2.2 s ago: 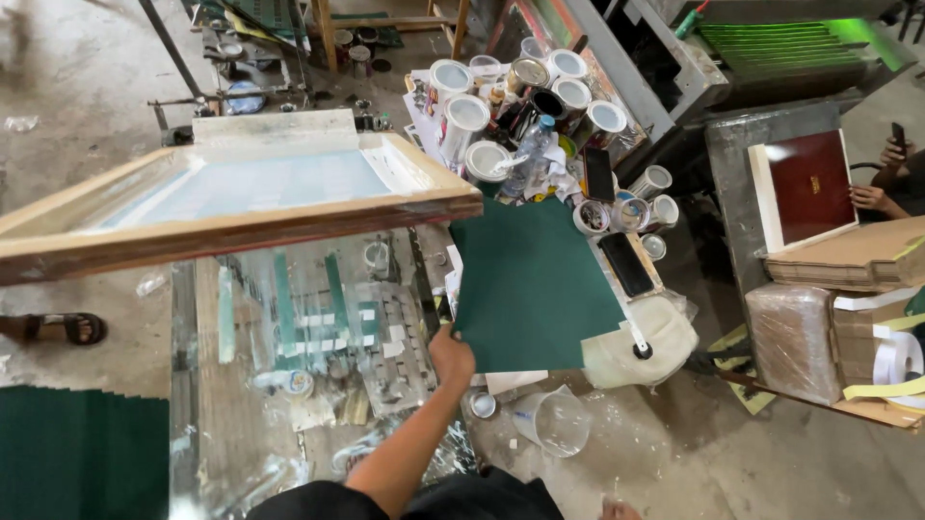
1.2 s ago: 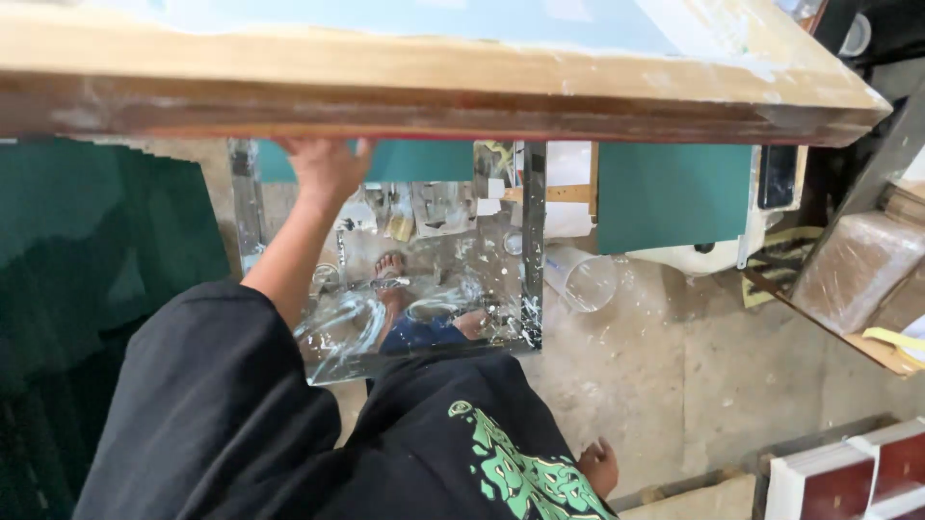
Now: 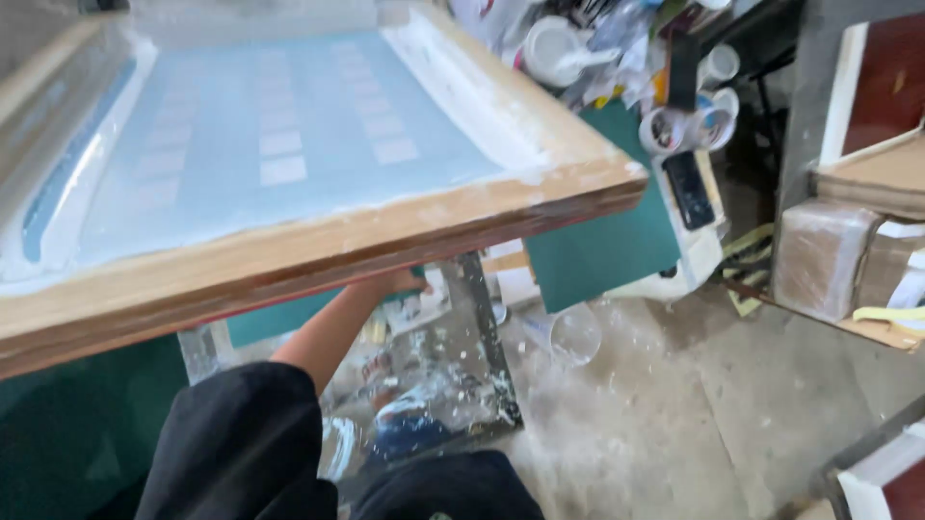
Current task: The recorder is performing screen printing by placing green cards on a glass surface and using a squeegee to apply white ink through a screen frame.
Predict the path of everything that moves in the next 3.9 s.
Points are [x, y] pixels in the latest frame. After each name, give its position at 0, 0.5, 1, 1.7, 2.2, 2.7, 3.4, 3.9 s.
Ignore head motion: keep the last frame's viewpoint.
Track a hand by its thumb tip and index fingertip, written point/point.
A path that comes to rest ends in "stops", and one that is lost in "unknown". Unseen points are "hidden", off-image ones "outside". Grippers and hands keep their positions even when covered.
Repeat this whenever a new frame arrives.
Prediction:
wooden screen printing frame: [282, 159] [282, 159] [293, 146] [369, 196] [371, 157] [380, 178] [359, 124] [353, 166]
ink-covered squeegee: [253, 17] [253, 17] [253, 17] outside outside outside [361, 169] [357, 239]
green card: [303, 311] [294, 242] [281, 292] stops
left hand: [432, 293]/[430, 240] [441, 263]/[396, 176] outside [274, 375]/[185, 326] [299, 352]/[216, 328] [310, 374]/[236, 357] [293, 318]/[219, 298] [294, 301]/[204, 293]

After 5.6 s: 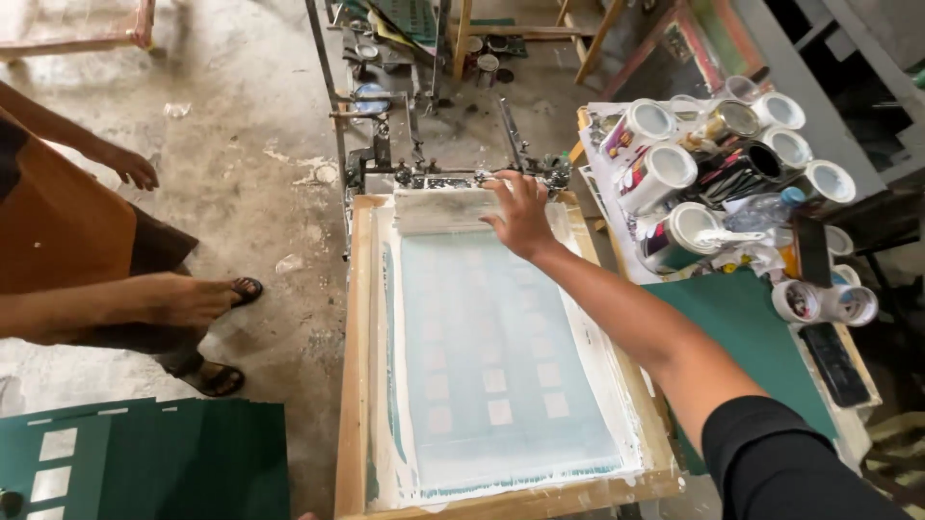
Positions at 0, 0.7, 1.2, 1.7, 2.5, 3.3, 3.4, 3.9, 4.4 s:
wooden screen printing frame: hidden [481, 305] [481, 305] [481, 305] [481, 305] [481, 305] [481, 305] [481, 305] [597, 392]
ink-covered squeegee: [462, 211] [487, 218] stops
green card: [737, 339] [737, 339] [707, 376] [714, 379] [497, 406] [457, 426] [455, 427] [502, 448] [583, 472]
right hand: [483, 222]/[489, 188] outside unknown

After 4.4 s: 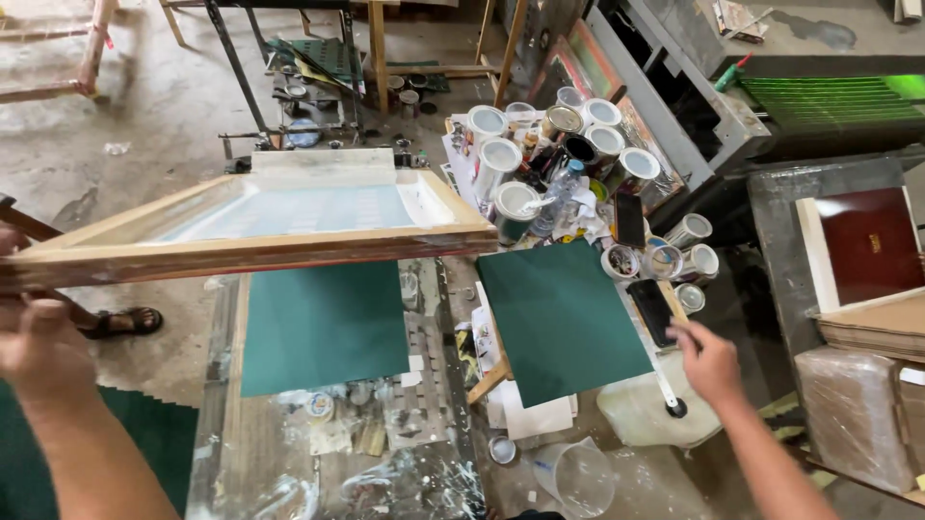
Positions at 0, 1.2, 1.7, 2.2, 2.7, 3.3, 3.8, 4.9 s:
wooden screen printing frame: [275, 220] [318, 237] [317, 236] [328, 272] [335, 270] [308, 224] [360, 276] [244, 211]
ink-covered squeegee: [322, 166] [336, 165] [345, 194] [361, 311] [365, 318] [324, 152] [320, 148] [269, 144]
green card: [564, 321] [564, 321] [564, 321] [564, 321] [564, 321] [564, 321] [564, 321] [541, 316]
left hand: [41, 288]/[45, 249] [294, 413]/[243, 398] [289, 409]/[239, 398] [297, 396]/[233, 388] [302, 392]/[230, 389] [281, 407]/[220, 400] [282, 442]/[238, 439] [500, 339]/[475, 349]
right hand: [678, 333]/[676, 321] [349, 174]/[345, 163] [359, 205]/[353, 194] [372, 321]/[368, 307] [370, 339]/[370, 313] [337, 173]/[329, 148] [334, 180]/[327, 138] unknown

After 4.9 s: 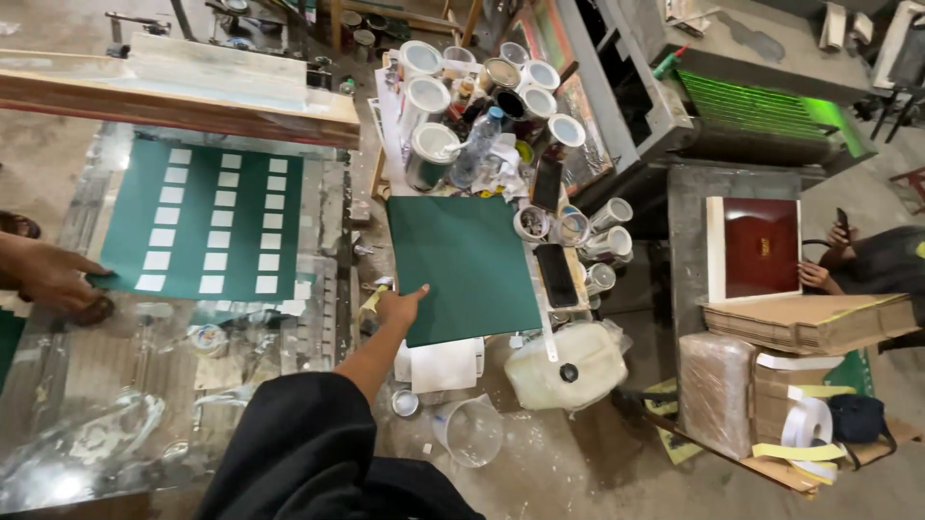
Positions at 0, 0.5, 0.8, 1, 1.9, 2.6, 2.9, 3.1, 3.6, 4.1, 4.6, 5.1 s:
wooden screen printing frame: [166, 98] [166, 98] [166, 98] [166, 98] [166, 98] [166, 98] [166, 98] [166, 98] [112, 41] [162, 84] [205, 120] [210, 122]
ink-covered squeegee: [217, 68] [217, 68] [217, 68] [217, 68] [217, 68] [217, 68] [217, 68] [217, 68] [217, 68] [217, 68] [248, 62] [235, 66]
green card: [462, 267] [473, 266] [471, 276] [430, 285] [230, 265] [209, 267] [195, 246] [173, 230] [167, 179] stops
left hand: [426, 290]/[401, 297] [417, 295]/[405, 291] [392, 301]/[392, 295] [324, 305]/[328, 293] [332, 261]/[327, 218] [320, 281]/[324, 230] [293, 288]/[312, 218] [298, 265]/[279, 196] outside [105, 257]/[13, 219] [153, 288]/[101, 262] [155, 285]/[104, 260]

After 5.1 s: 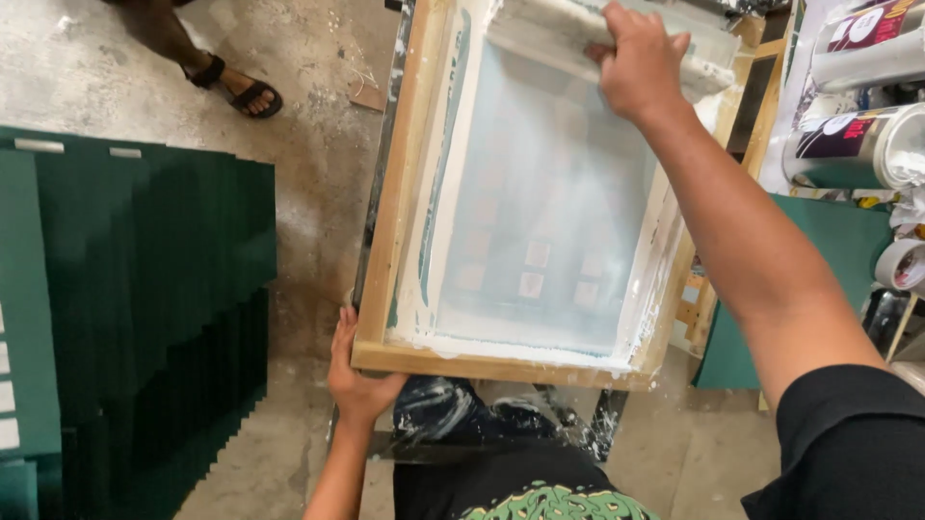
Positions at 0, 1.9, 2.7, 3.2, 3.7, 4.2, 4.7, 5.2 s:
wooden screen printing frame: [542, 188] [537, 145] [586, 399] [550, 479] stops
ink-covered squeegee: [607, 46] hidden [651, 69] stops
green card: [809, 274] [809, 274] [809, 274] [738, 311] [729, 289] [696, 319] [469, 319] [397, 269]
left hand: [407, 353]/[358, 318] [389, 335]/[329, 311] [353, 495]/[91, 468] [669, 321]/[624, 300] [625, 285]/[613, 277] [616, 315]/[613, 313] [381, 285]/[387, 257] [520, 303]/[517, 237]

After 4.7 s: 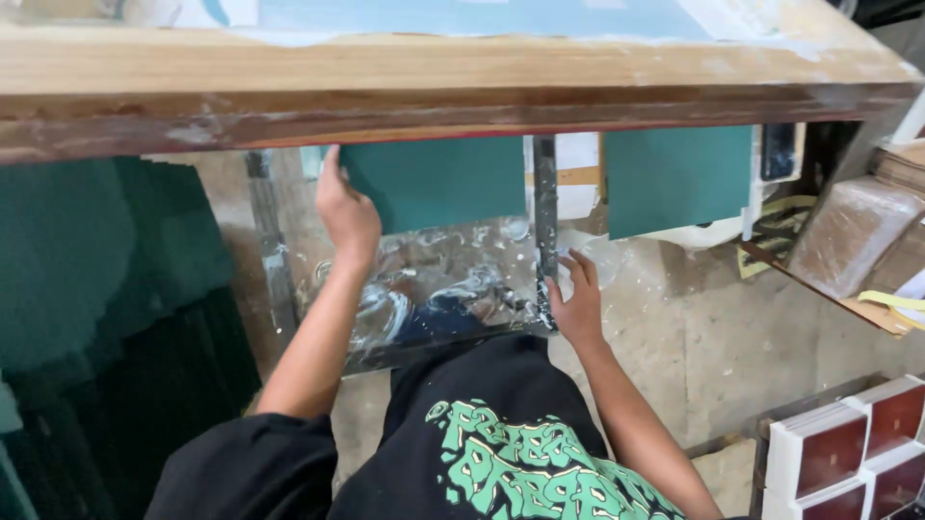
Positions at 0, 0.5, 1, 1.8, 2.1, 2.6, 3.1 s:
wooden screen printing frame: [448, 65] [448, 65] [448, 65] [448, 65] outside [415, 41] [409, 40]
green card: [431, 181] [356, 181] [336, 185] [398, 134] [398, 134] hidden hidden
left hand: [343, 181]/[339, 148] [480, 180]/[458, 121] [478, 182]/[472, 136] [276, 90]/[167, 110] [151, 40]/outside [308, 232]/[228, 190] [313, 220]/[250, 191]
right hand: [551, 279]/[564, 257] [606, 314]/[616, 299] [629, 357]/[642, 346] [691, 289]/[702, 275] outside outside outside

